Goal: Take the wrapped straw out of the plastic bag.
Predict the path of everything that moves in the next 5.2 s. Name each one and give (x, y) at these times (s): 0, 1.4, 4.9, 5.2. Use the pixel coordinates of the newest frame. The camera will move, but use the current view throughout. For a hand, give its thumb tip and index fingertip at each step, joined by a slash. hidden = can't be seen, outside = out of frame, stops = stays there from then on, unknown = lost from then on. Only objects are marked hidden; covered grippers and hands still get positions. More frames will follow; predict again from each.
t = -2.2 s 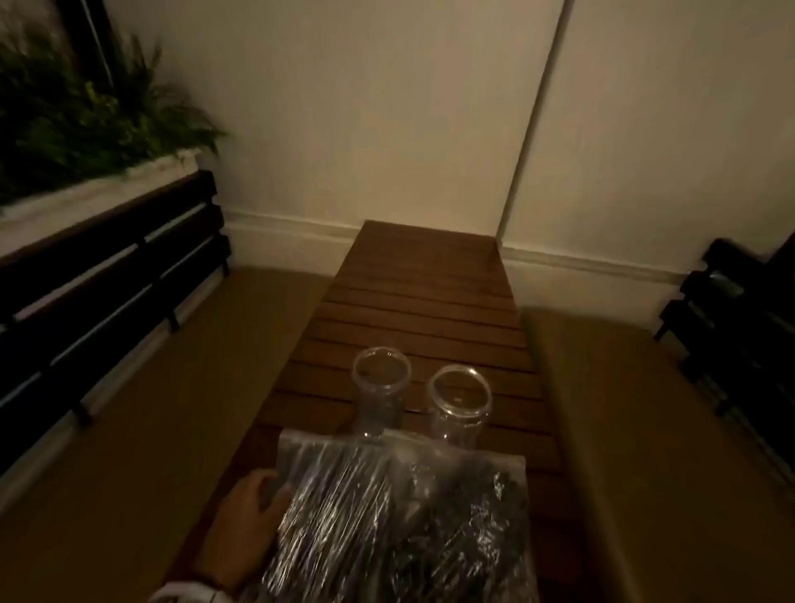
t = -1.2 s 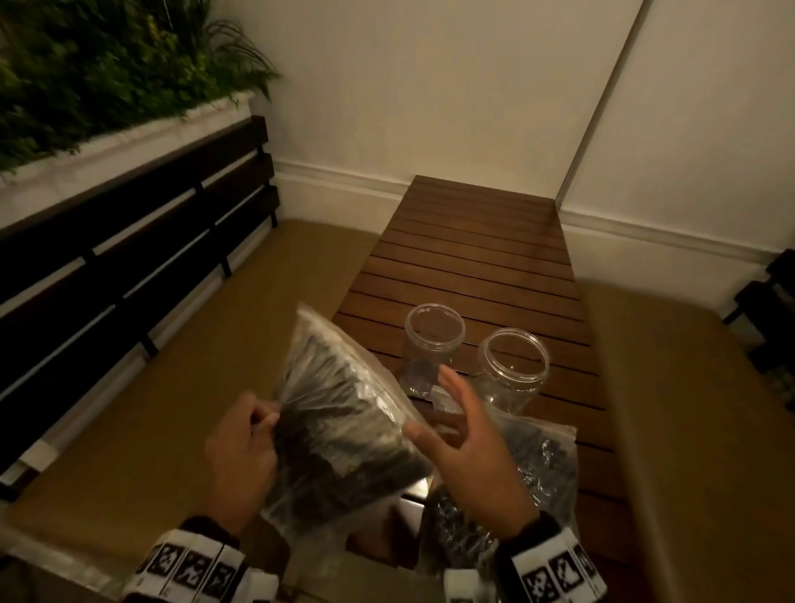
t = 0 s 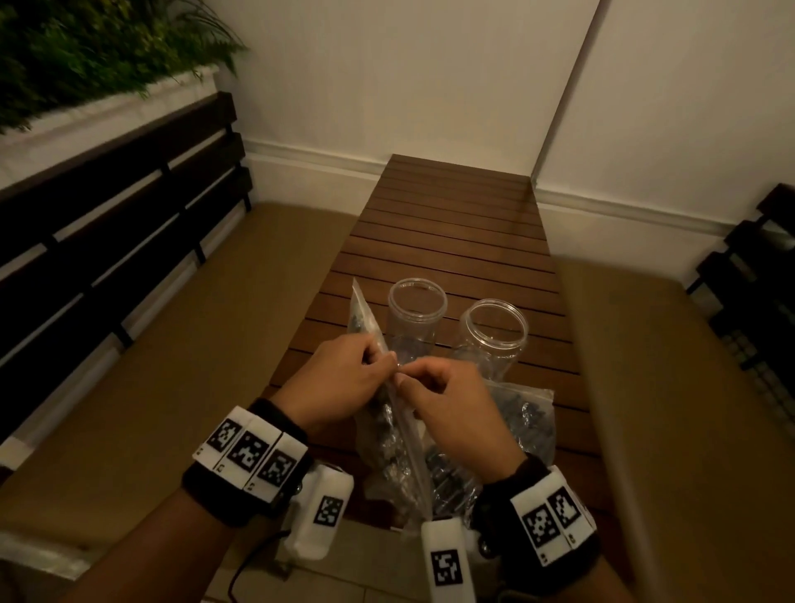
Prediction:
clear plastic zip bag: (391, 429) (413, 407) (387, 465) (387, 479)
large bundle of wrapped black straws: (388, 441) (416, 366) (370, 392) (364, 395)
left hand: (396, 352)/(385, 372) (350, 359)/(348, 377) (374, 477)/(374, 445) (366, 440)/(334, 324)
right hand: (395, 373)/(383, 375) (488, 347)/(480, 352) (379, 418)/(397, 359) (380, 426)/(389, 377)

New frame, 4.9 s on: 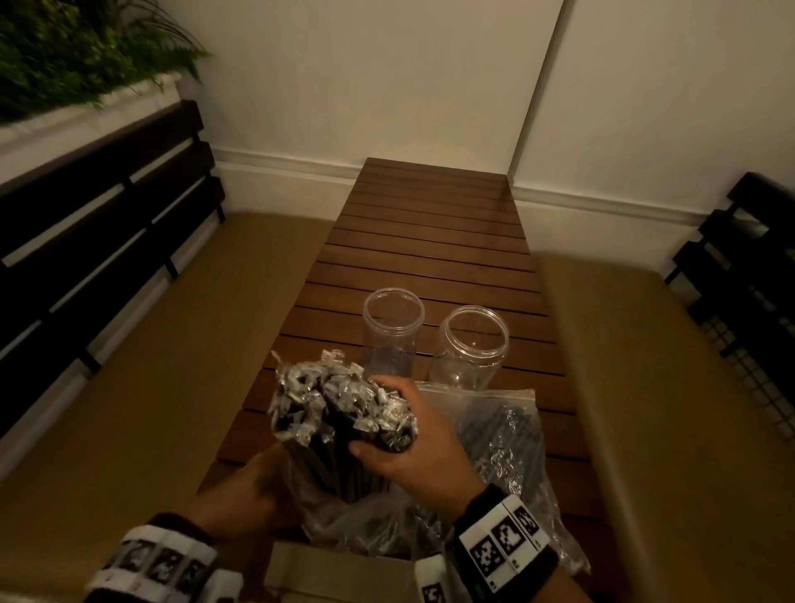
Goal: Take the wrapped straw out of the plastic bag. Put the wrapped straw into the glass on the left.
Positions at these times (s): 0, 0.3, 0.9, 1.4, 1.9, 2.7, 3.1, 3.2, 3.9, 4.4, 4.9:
large bundle of wrapped black straws: (338, 423) (334, 424) (342, 431) (343, 432) (344, 429) (340, 427) (349, 426) (340, 427) (340, 427) (333, 424) (307, 419)
handful of wrapped black straws: hidden hidden (407, 442) (418, 444) (427, 441) (422, 447) (414, 457) (418, 455) (444, 450) (496, 406) (544, 264)
left hand: (340, 525)/(342, 483) (336, 476)/(298, 348) (352, 471)/(325, 431) (348, 468)/(341, 467) (345, 466)/(348, 463) (345, 465)/(348, 463) (351, 464)/(356, 445) (350, 465)/(357, 443) (346, 461)/(353, 451) (341, 462)/(349, 436) (306, 463)/(319, 429)
right hand: (351, 448)/(369, 381) (354, 455)/(362, 400) (377, 455)/(380, 420) (390, 450)/(395, 422) (395, 442)/(398, 428) (400, 430)/(409, 409) (356, 496)/(411, 403) (374, 459)/(399, 413) (427, 418)/(429, 419) (483, 368)/(485, 363) (545, 214)/(555, 211)

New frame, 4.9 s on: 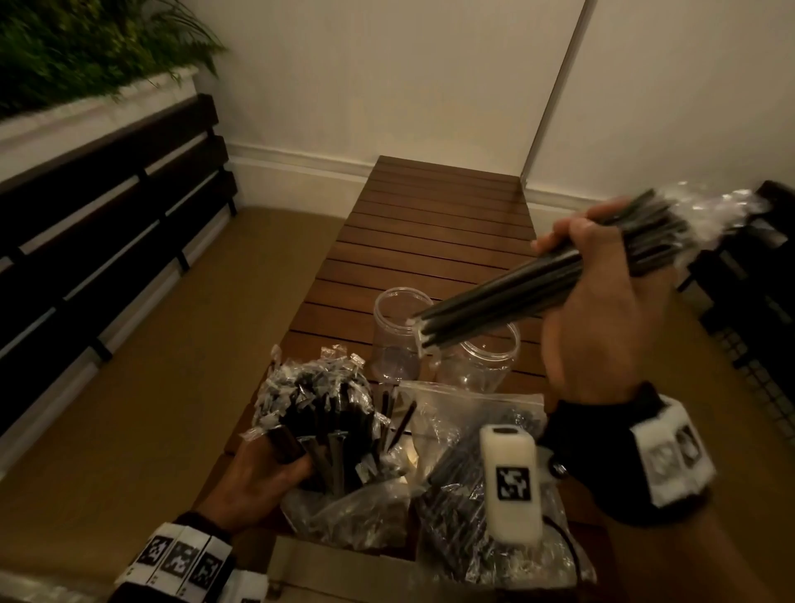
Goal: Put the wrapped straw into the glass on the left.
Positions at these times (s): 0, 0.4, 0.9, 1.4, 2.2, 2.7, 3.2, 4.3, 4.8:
handful of wrapped black straws: (571, 270) (452, 270) (422, 326) (412, 338) (412, 338) (412, 338) (412, 338) (412, 338) hidden
handful of wrapped black straws: hidden hidden hidden hidden (395, 430) (406, 432) (416, 426) (506, 278) (434, 312)
left hand: (318, 461)/(331, 427) (314, 458)/(325, 439) (314, 454)/(327, 433) (320, 449)/(325, 445) (334, 451)/(334, 423) (330, 446)/(335, 428) (330, 442)/(323, 443) (331, 450)/(333, 455) (333, 446)/(329, 444)
right hand: (570, 218)/(582, 215) (454, 232)/(459, 233) (410, 295)/(416, 287) (418, 314)/(459, 277) (367, 436)/(374, 410) (384, 429)/(389, 428) (420, 386)/(421, 393) (537, 214)/(538, 220) (422, 285)/(431, 277)

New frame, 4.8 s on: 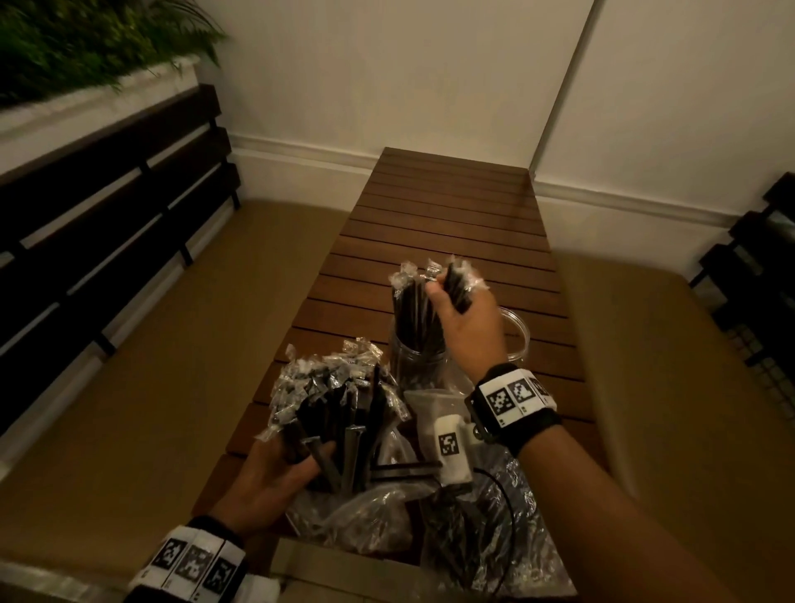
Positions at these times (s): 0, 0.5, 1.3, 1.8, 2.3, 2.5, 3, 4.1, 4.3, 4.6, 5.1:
clear plastic zip bag: (360, 515) (360, 515) (360, 515) (360, 515) (360, 515) (360, 515) (360, 515) (360, 515) (363, 516) (365, 496) (366, 489)
large bundle of wrapped black straws: (330, 413) (331, 410) (325, 413) (318, 413) (320, 413) (319, 414) (321, 412) (328, 410) (332, 409) (341, 394) (333, 388)
handful of wrapped black straws: hidden hidden (377, 434) (394, 432) (400, 431) (405, 429) (407, 432) (404, 419) (421, 399) (463, 343) (513, 265)
left hand: (335, 452)/(331, 448) (333, 443)/(337, 447) (344, 453)/(347, 416) (328, 450)/(338, 432) (326, 450)/(340, 430) (332, 444)/(340, 422) (334, 441)/(336, 417) (331, 446)/(340, 421) (335, 443)/(343, 409) (348, 418)/(356, 395) (337, 409)/(343, 384)
right hand: (428, 283)/(438, 275) (452, 430)/(446, 357) (351, 440)/(362, 389) (375, 431)/(369, 410) (380, 426)/(368, 418) (377, 418)/(372, 409) (397, 392)/(397, 390) (392, 380)/(386, 381) (412, 358)/(404, 360) (463, 285)/(458, 282) (542, 197)/(538, 194)

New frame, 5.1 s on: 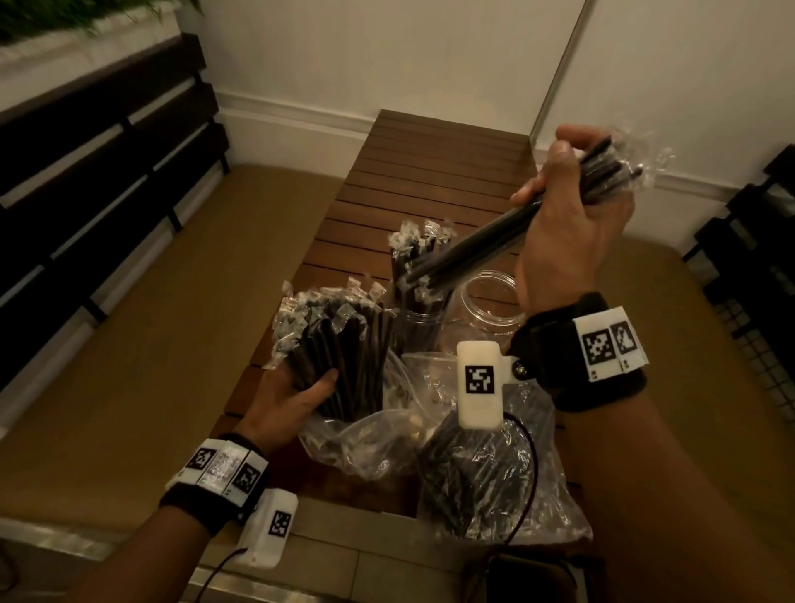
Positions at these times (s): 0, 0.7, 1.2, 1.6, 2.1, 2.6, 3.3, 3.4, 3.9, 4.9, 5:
handful of wrapped black straws: (522, 219) (429, 275) hidden hidden hidden hidden hidden hidden hidden hidden hidden
handful of wrapped black straws: hidden hidden hidden (386, 358) (394, 363) (416, 349) (423, 335) (428, 334) (431, 345) (400, 334) (406, 333)
left hand: (337, 369)/(343, 345) (338, 375)/(345, 351) (344, 375)/(347, 349) (342, 379)/(346, 355) (341, 374)/(344, 358) (341, 375)/(348, 355) (343, 373)/(350, 356) (342, 376)/(352, 358) (342, 373)/(353, 365) stops
right hand: (555, 146)/(552, 141) (403, 254)/(412, 252) (357, 361)/(398, 282) (359, 368)/(370, 333) (369, 369)/(370, 355) (411, 312)/(405, 313) (393, 312)/(418, 288) (396, 309)/(421, 285) (423, 309)/(423, 289) (373, 353)/(372, 347) (376, 353)/(377, 353)

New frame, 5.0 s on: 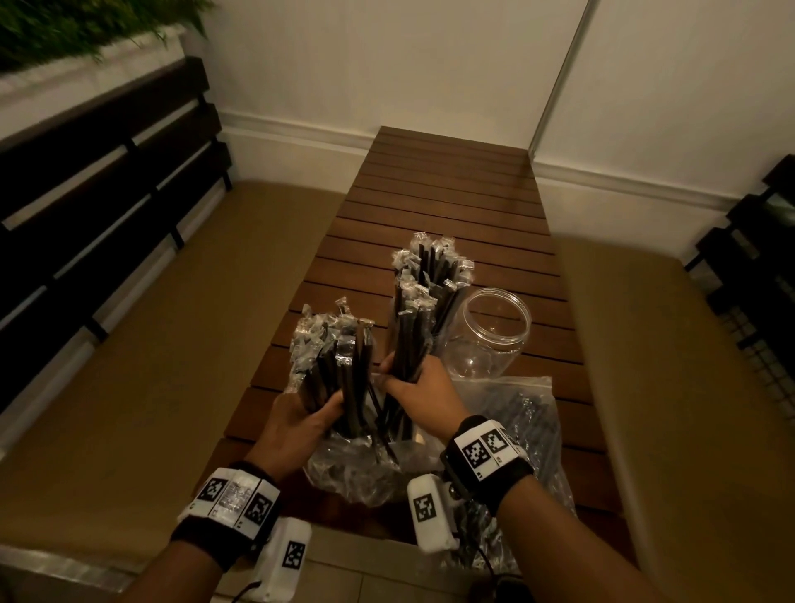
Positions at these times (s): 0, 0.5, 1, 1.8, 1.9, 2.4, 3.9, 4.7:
handful of wrapped black straws: (407, 354) (418, 381) (393, 381) (394, 370) (400, 370) (408, 352) (460, 221) (447, 248)
left hand: (348, 389)/(359, 388) (354, 380)/(361, 370) (353, 387)/(364, 373) (355, 389)/(364, 385) (356, 387)/(362, 385) stops
right hand: (377, 375)/(378, 375) (398, 425)/(386, 384) (351, 454)/(372, 354) (367, 386)/(366, 365) (370, 380)/(367, 366) (382, 361)/(382, 361) (423, 208)/(435, 221) (420, 236)/(433, 244)

